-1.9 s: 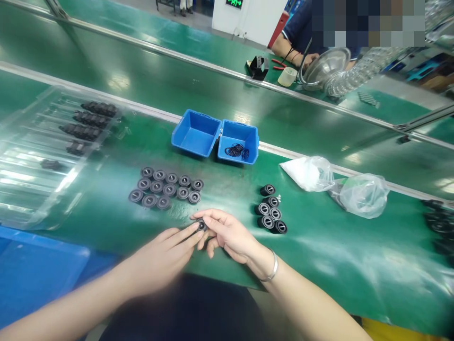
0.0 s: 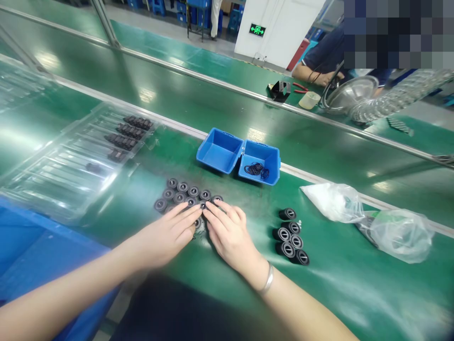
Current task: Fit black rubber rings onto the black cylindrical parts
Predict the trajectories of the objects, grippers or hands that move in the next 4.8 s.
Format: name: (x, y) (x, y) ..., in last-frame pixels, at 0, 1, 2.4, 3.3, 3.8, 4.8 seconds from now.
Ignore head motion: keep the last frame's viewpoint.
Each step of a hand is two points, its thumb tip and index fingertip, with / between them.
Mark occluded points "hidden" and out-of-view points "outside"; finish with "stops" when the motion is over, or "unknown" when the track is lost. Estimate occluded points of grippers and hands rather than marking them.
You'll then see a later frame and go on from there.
black cylindrical part: (282, 234) (281, 237) (224, 235) (225, 239) (225, 238) (223, 236)
left hand: (187, 233)/(194, 231) (187, 251)/(198, 250) (203, 248)/(213, 245) (211, 265)/(219, 261) (210, 267)/(219, 261) (206, 266)/(219, 261)
right hand: (211, 226)/(202, 212) (279, 240)/(281, 228) (229, 230)/(232, 236) (223, 230)/(219, 232) (232, 237)/(222, 226) (227, 237)/(214, 225)

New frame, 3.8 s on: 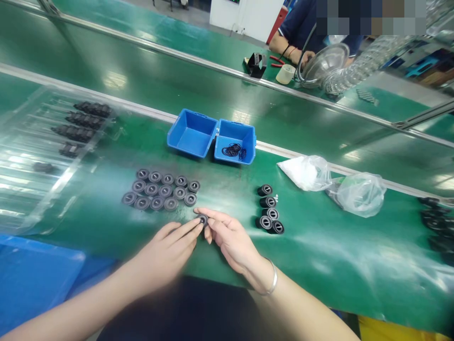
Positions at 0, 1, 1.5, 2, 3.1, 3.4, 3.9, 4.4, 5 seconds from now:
right hand: (208, 219)/(198, 210) (203, 220)/(191, 210) (200, 211)/(190, 216) (201, 213)/(192, 214) (204, 210)/(197, 210) (204, 210)/(195, 213) (203, 211)/(195, 214) (201, 214)/(195, 216) (205, 209)/(197, 211)

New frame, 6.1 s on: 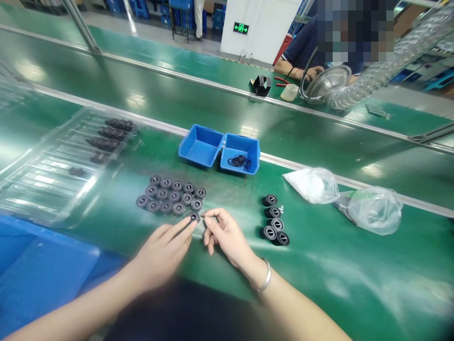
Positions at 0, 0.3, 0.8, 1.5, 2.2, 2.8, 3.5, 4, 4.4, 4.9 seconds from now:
black cylindrical part: (268, 232) (268, 232) (268, 232) (268, 232) (244, 226) (223, 221) (219, 221) (196, 261) stops
left hand: (183, 247)/(193, 242) (178, 237)/(188, 232) (179, 230)/(189, 226) (184, 220)/(193, 220) (179, 235)/(190, 234) (187, 238)/(194, 240) (187, 239)/(196, 240) (184, 239)/(196, 237) (176, 243)/(189, 239) (173, 278)/(188, 271)
right hand: (207, 218)/(205, 219) (209, 211)/(211, 206) (198, 205)/(201, 200) (202, 202)/(203, 196) (253, 200)/(257, 186) (216, 229)/(218, 211) (220, 231)/(217, 215) (194, 244)/(197, 246) (202, 241)/(205, 249) (202, 254)/(205, 260)

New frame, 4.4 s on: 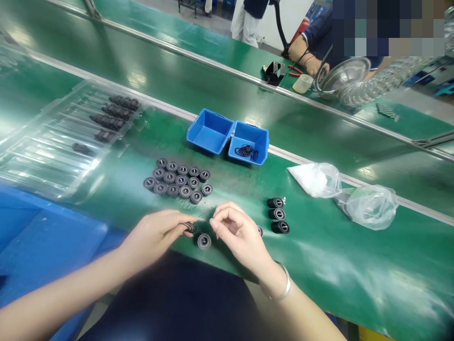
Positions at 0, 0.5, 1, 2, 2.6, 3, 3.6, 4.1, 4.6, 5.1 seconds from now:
black cylindrical part: (204, 242) (201, 242) (203, 243) (200, 235) (201, 236) (201, 234) (201, 235) (201, 234) (191, 229) (144, 194)
black cylindrical part: (260, 231) (260, 231) (260, 231) (260, 231) (260, 231) (260, 231) (260, 231) (260, 231) (260, 231) (249, 231)
left hand: (185, 224)/(197, 221) (180, 255)/(195, 250) (176, 269)/(197, 261) (183, 263)/(197, 257) (189, 266)/(200, 262) (188, 267)/(197, 259) (187, 268)/(193, 262) (187, 267)/(192, 262) (179, 261)/(187, 251) (133, 221)/(145, 218)
right hand: (211, 224)/(214, 231) (208, 235)/(211, 242) (207, 236)/(210, 242) (204, 229)/(198, 225) (204, 229)/(195, 227) (205, 225)/(198, 223) (203, 227)/(199, 224) (202, 225)/(199, 224) (200, 226)/(197, 216) (241, 238)/(243, 225)

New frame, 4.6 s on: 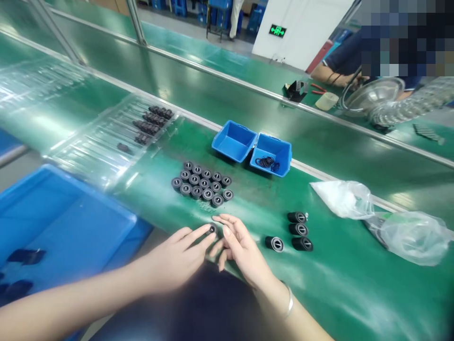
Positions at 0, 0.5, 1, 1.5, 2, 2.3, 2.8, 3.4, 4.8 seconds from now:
black cylindrical part: (212, 230) (171, 191) stops
black cylindrical part: (275, 243) (269, 242) (248, 239) (231, 243) (238, 238) (241, 240) (234, 236) (231, 235) (232, 231)
bunch of black rubber rings: hidden hidden (204, 240) (226, 243) hidden hidden hidden hidden hidden
left hand: (199, 260)/(207, 252) (161, 215)/(170, 214) (198, 237)/(207, 237) (225, 237)/(235, 242) (220, 249)/(230, 249) (223, 262)/(234, 258) (220, 259)/(228, 254) (219, 260)/(227, 257) (215, 259)/(224, 254)
right hand: (223, 228)/(219, 219) (263, 247)/(265, 233) (248, 243)/(247, 226) (242, 241)/(240, 246) (246, 234)/(247, 242) (246, 235)/(245, 238) (238, 227)/(230, 228) (238, 231)/(227, 224) (237, 225)/(225, 224)

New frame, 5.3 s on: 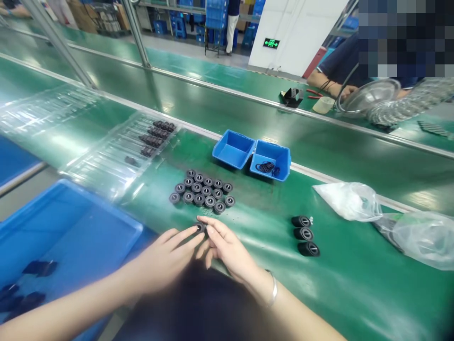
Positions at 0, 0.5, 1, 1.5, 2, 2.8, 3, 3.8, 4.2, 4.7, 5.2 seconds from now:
black cylindrical part: (201, 228) (184, 206) stops
black cylindrical part: (309, 249) (309, 249) (309, 249) (309, 249) (309, 249) (314, 252) (302, 254) (235, 239) (243, 231) (245, 232) (238, 233)
left hand: (188, 260)/(199, 251) (172, 228)/(182, 224) (174, 213)/(182, 210) (174, 212)/(185, 209) (166, 220)/(175, 224) unknown
right hand: (207, 226)/(199, 219) (205, 226)/(195, 215) (195, 213)/(187, 200) (195, 214)/(187, 198) (204, 220)/(198, 207) (313, 254)/(324, 240) (300, 256)/(301, 245) (242, 238)/(242, 243) (250, 225)/(251, 231) (249, 224)/(250, 229) (245, 226)/(236, 224)

